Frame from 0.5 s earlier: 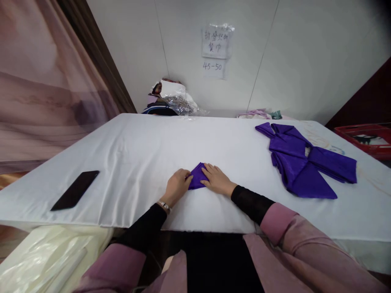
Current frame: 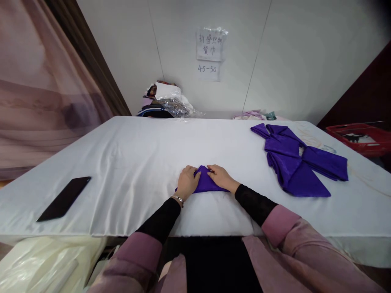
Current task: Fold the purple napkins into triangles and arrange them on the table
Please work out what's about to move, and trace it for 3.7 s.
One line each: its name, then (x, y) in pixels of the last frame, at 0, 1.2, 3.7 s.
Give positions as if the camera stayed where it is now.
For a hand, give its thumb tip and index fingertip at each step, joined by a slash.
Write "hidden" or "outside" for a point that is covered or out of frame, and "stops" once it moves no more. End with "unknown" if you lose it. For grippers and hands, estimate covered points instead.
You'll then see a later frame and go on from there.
purple triangular folded napkin: (204, 181) (202, 183) (254, 140)
right hand: (208, 173)/(205, 167) (200, 175)/(198, 162) (261, 135)/(267, 130)

